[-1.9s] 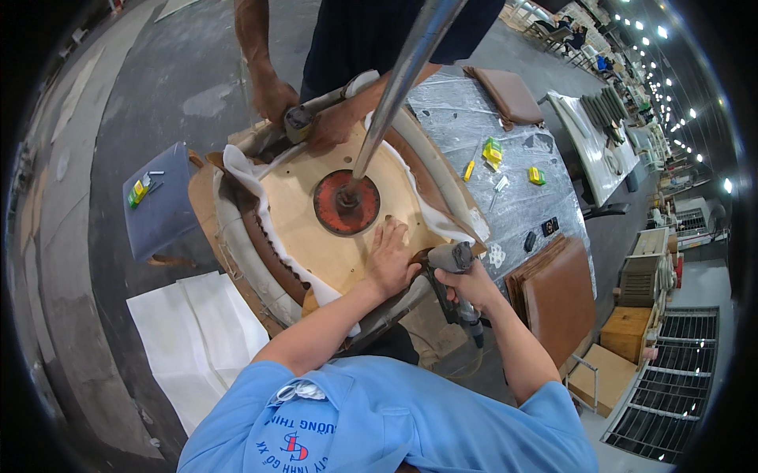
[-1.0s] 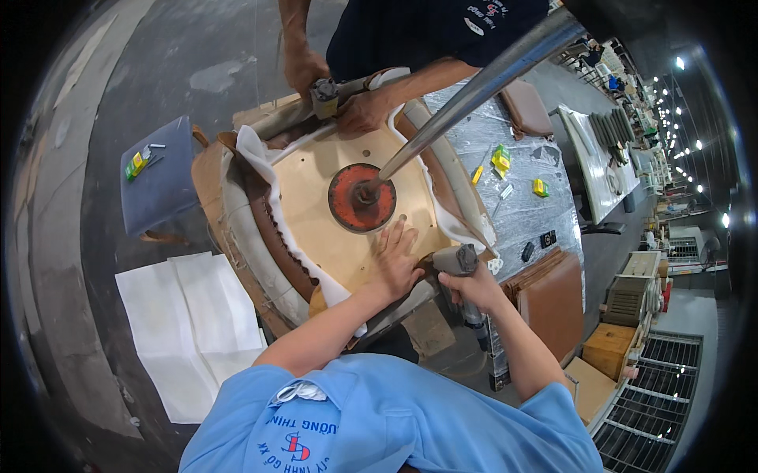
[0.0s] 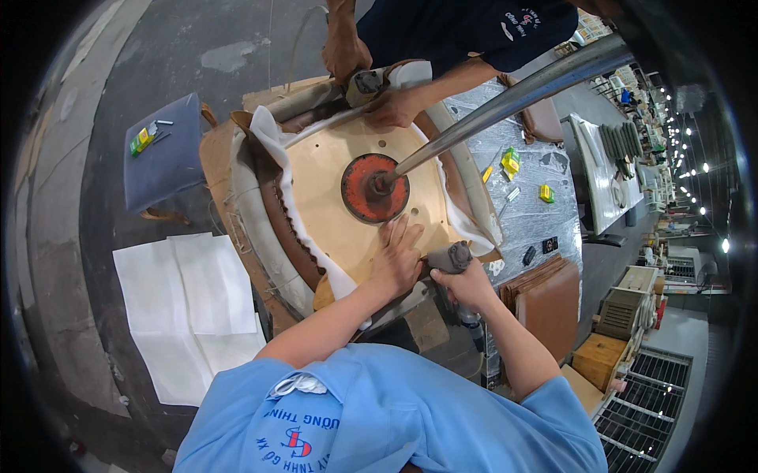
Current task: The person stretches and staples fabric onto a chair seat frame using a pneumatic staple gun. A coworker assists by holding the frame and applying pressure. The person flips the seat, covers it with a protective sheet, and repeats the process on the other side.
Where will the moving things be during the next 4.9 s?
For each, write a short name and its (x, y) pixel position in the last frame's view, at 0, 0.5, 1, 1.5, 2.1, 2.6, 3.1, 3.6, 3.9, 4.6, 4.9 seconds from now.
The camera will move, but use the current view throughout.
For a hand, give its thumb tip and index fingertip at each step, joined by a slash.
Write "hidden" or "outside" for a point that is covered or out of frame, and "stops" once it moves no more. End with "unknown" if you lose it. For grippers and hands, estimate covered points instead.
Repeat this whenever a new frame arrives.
grey pneumatic staple gun: (451, 263) (449, 269) (449, 267) (442, 267) (437, 269) (435, 271) (436, 275) (425, 277) (439, 310) (492, 324) (508, 270)
left hand: (421, 269)/(413, 258) (417, 271)/(411, 261) (411, 275)/(404, 259) (407, 274)/(402, 261) (403, 270)/(399, 267) (399, 262)/(398, 261) (401, 282)/(391, 239) (398, 275)/(390, 237) (391, 274)/(386, 236) (395, 310)/(405, 274) (383, 314)/(393, 278)
right hand: (433, 274)/(439, 269) (430, 280)/(438, 277) (430, 277)/(436, 276) (425, 278)/(432, 277) (421, 280)/(426, 278) (417, 285)/(425, 284) (418, 285)/(425, 286) (408, 287)/(415, 286) (419, 316)/(429, 297) (479, 319)/(482, 318) (495, 267)/(497, 270)

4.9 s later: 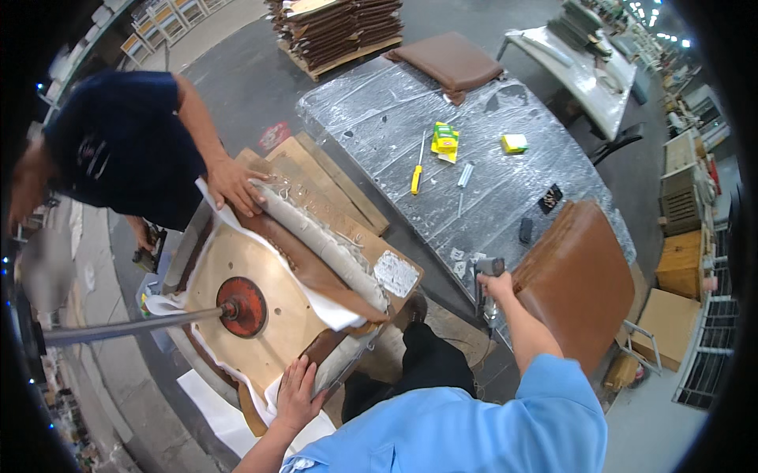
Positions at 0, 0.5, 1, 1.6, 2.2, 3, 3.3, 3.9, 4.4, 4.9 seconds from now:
grey pneumatic staple gun: (488, 274) (488, 241) stops
left hand: (325, 392)/(313, 362) (321, 400)/(313, 369) (326, 398)/(318, 367) (339, 375)/(321, 347) (341, 373)/(324, 345) (338, 378)/(327, 359) (333, 384)/(321, 373) (339, 376)/(326, 365) (328, 358)/(318, 345) (333, 351)/(324, 336)
right hand: (476, 276)/(482, 276) (479, 243)/(483, 243) (471, 235)/(477, 234) (375, 228)/(387, 210) (383, 226)/(394, 210) (384, 233)/(388, 221) (389, 233)/(400, 220) (380, 255)/(387, 237) (491, 278)/(488, 277) (535, 291)/(541, 278)

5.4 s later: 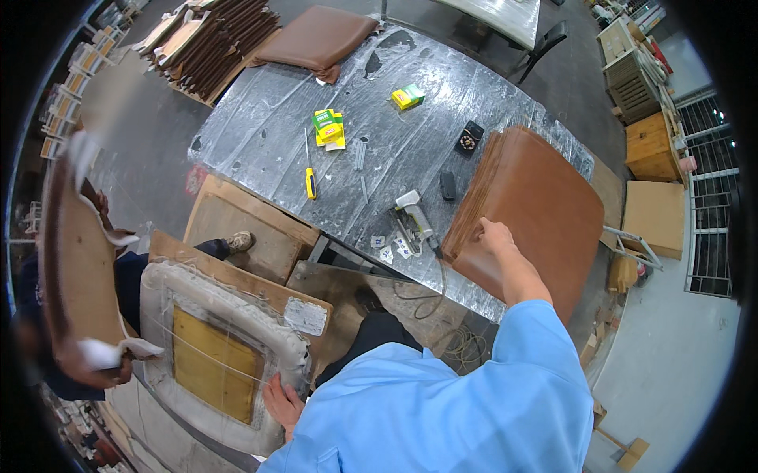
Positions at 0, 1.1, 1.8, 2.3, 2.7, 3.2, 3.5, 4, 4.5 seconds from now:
padded grey seat mold on a wooden board: (218, 364) (227, 381) (211, 378) (209, 383) (210, 394) (212, 394) (210, 391) (208, 423) (208, 423)
brown leather sheet with tan backing: (535, 219) (527, 207) (514, 225) (483, 225) (392, 270) outside outside outside outside
left hand: (290, 384)/(277, 372) (294, 356)/(282, 350) (314, 345)/(278, 329) (324, 376)/(296, 359) (320, 396)/(291, 388) (314, 402)/(285, 399) (305, 404)/(272, 408) (290, 410)/(258, 410) (297, 419)/(282, 416)
right hand: (480, 234)/(482, 228) (538, 204)/(542, 208) (610, 184)/(607, 183) (610, 159)/(606, 144) (588, 137)/(560, 124) (267, 441)/(249, 427) (224, 420)/(218, 408) (235, 418)/(231, 409) (307, 472)/(296, 472)

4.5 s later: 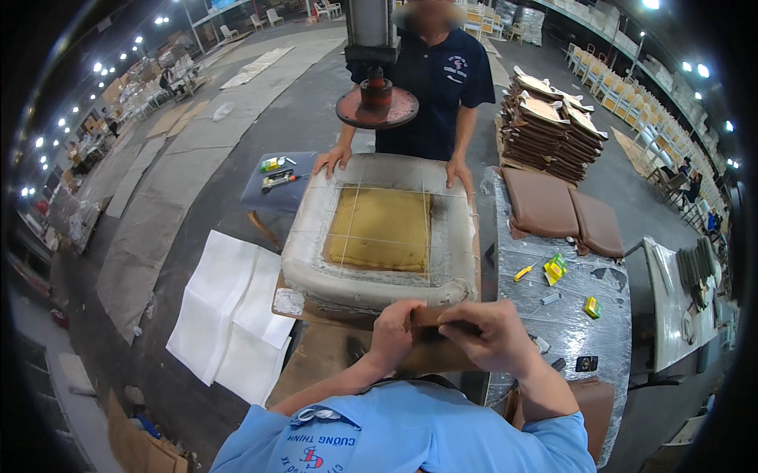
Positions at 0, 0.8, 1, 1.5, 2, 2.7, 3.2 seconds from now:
brown leather sheet with tan backing: (429, 331) (386, 332) (366, 303) (363, 241) (376, 220) (382, 237) (375, 237)
left hand: (421, 316)/(424, 302) (250, 310)/(254, 295) (213, 289)/(222, 272) (267, 177)/(273, 170) (302, 139)/(301, 126) (287, 265)/(288, 264) (288, 260)/(291, 263)
right hand: (447, 330)/(446, 320) (512, 328)/(508, 306) (526, 305)/(514, 288) (496, 185)/(495, 180) (471, 141)/(474, 133) (478, 290)/(480, 295) (485, 290)/(485, 297)

